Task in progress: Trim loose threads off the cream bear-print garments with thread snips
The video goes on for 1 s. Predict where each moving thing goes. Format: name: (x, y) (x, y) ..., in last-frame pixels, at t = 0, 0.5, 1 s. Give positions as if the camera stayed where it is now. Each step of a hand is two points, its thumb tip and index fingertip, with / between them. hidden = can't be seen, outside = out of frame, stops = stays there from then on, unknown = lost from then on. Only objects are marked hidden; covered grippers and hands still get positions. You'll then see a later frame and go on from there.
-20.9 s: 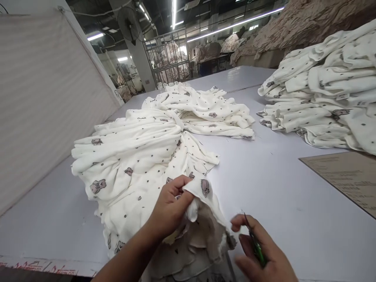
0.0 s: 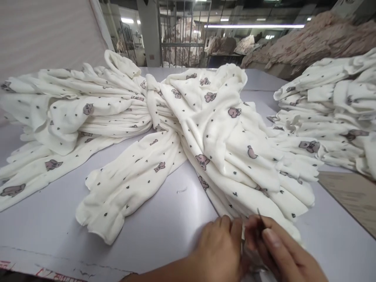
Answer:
left hand: (253, 258)/(248, 227) (227, 238)/(227, 231) (188, 229)/(189, 234)

